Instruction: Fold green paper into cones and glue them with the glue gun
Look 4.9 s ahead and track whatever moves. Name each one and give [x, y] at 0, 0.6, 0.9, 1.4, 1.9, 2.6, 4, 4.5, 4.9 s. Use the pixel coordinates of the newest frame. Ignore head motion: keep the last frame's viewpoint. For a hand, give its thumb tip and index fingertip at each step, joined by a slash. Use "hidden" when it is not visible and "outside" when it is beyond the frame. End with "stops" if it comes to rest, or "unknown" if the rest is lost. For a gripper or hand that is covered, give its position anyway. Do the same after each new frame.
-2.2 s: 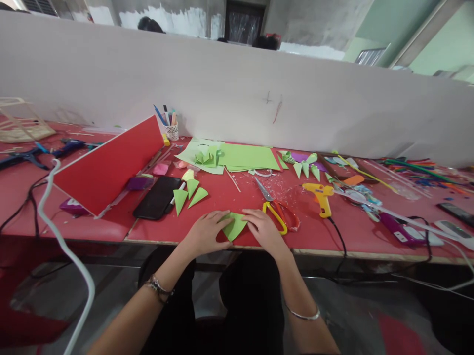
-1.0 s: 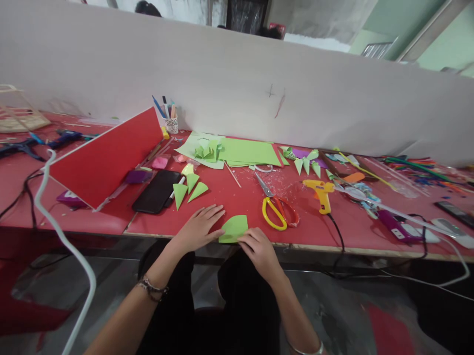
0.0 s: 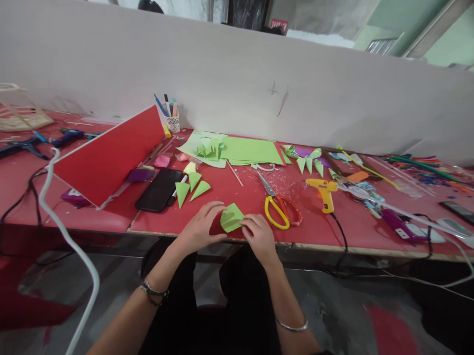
small folded green paper: [232, 218] [257, 208] [232, 220] [231, 214] [232, 207] stops
left hand: [224, 231]/[226, 209] [243, 255]/[258, 240] [230, 228]/[233, 216] [224, 223]/[233, 223] [219, 214]/[229, 212] [220, 214]/[228, 210] [224, 214]/[220, 220] stops
right hand: [245, 225]/[239, 224] [268, 215]/[264, 212] [248, 225]/[242, 225] [240, 225]/[234, 220] [254, 210]/[253, 206] [250, 211]/[245, 210] [242, 215]/[238, 217] stops

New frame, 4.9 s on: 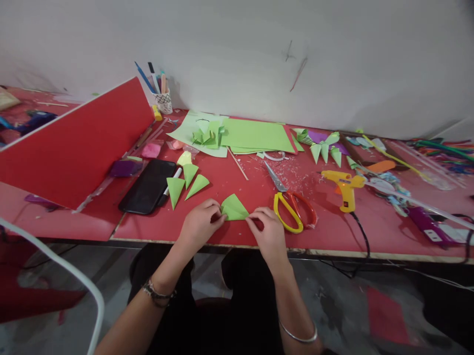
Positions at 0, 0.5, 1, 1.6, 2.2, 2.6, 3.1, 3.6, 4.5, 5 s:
right hand: [248, 216]/[247, 220] [249, 216]/[249, 219] [250, 216]/[249, 219] [250, 215]/[251, 219] [252, 219]/[249, 214] [245, 215]/[245, 218] [246, 216]/[247, 218] [247, 213]/[247, 218] [255, 216]/[248, 210] [244, 230]/[238, 218]

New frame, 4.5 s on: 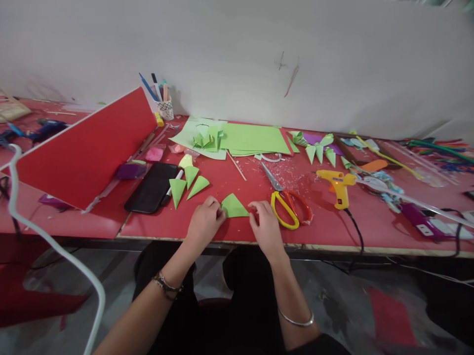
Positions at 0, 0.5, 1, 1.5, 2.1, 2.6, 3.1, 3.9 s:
small folded green paper: [234, 207] [232, 206] [231, 207] [232, 206] [232, 207] [235, 209] [240, 211] [244, 213]
left hand: [222, 210]/[218, 218] [221, 210]/[218, 218] [218, 212]/[216, 209] [225, 234]/[226, 219] [220, 229]/[221, 217] [213, 220]/[223, 212] [228, 223]/[236, 213] [234, 228]/[240, 215]
right hand: [253, 214]/[247, 208] [243, 227]/[237, 216] [242, 227]/[234, 216] [235, 229]/[228, 214] [249, 223]/[242, 213] [257, 209]/[253, 204] [257, 209]/[247, 205] [262, 209]/[256, 204]

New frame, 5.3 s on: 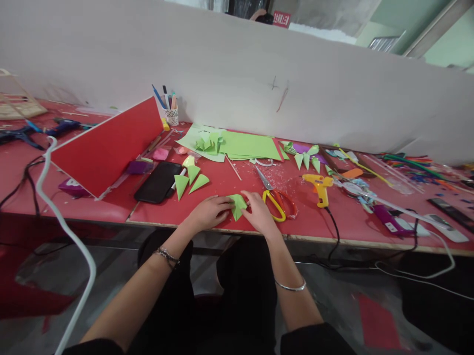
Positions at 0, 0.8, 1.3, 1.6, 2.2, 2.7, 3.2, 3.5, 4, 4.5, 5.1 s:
left hand: [228, 212]/[236, 209] [230, 214]/[236, 208] [230, 214]/[233, 211] [231, 221]/[228, 219] [226, 224]/[233, 210] [227, 224]/[233, 217] [231, 226]/[233, 215] [233, 227]/[232, 223] [236, 222]/[230, 223] [236, 219]/[230, 223] [235, 218]/[227, 223]
right hand: [243, 209]/[239, 193] [244, 215]/[240, 217] [236, 212]/[237, 209] [234, 210]/[236, 210] [246, 216]/[242, 217] [249, 207]/[245, 208] [244, 220]/[240, 220] [244, 225]/[240, 224] [241, 220]/[240, 220] [244, 218]/[245, 218] [247, 214]/[250, 219]

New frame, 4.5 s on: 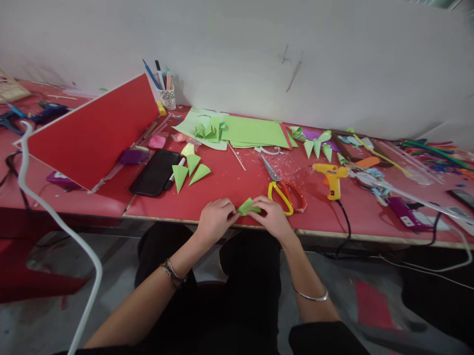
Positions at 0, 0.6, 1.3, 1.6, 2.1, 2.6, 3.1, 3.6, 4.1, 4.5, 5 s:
small folded green paper: [247, 207] [247, 207] [246, 208] [243, 206] [244, 203] [243, 203] [244, 204] [240, 201] [230, 197] [230, 197] [233, 204]
left hand: [239, 213]/[233, 217] [239, 212]/[230, 217] [228, 215]/[232, 210] [233, 219]/[242, 207] [230, 241]/[245, 215] [223, 241]/[240, 222] [222, 242]/[240, 221] [232, 223]/[238, 217] [242, 205]/[242, 202] [240, 205]/[235, 206] [237, 213]/[234, 210]
right hand: [248, 212]/[249, 212] [251, 208]/[255, 213] [250, 207]/[253, 212] [249, 205]/[250, 208] [248, 202]/[249, 206] [240, 212]/[245, 195] [256, 200]/[246, 196] [244, 202]/[242, 197] [243, 198]/[237, 195] [240, 199]/[233, 185] [231, 211]/[231, 213]

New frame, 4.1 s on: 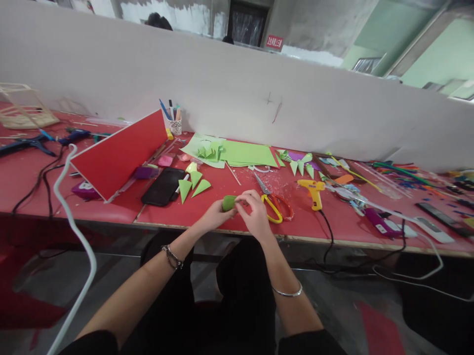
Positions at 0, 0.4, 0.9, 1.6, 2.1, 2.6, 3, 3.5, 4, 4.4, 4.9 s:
small folded green paper: [229, 203] [229, 203] [231, 211] [223, 208] [229, 206] [236, 204] [239, 215] [240, 217] [235, 218] [236, 218] [239, 215]
left hand: [239, 210]/[239, 209] [237, 210]/[233, 212] [234, 219]/[232, 217] [236, 218]/[231, 215] [233, 213]/[229, 216] [232, 213]/[228, 205] [234, 220]/[233, 217] [232, 227]/[236, 220] [227, 219]/[234, 219] [226, 222]/[234, 219] [237, 221]/[231, 221]
right hand: [239, 203]/[235, 201] [237, 204]/[231, 193] [229, 215]/[230, 217] [228, 219]/[223, 218] [229, 215]/[227, 218] [242, 200]/[241, 206] [241, 206]/[241, 212] [244, 222]/[243, 219] [241, 225]/[233, 223] [240, 218]/[239, 221] [238, 217]/[238, 219]

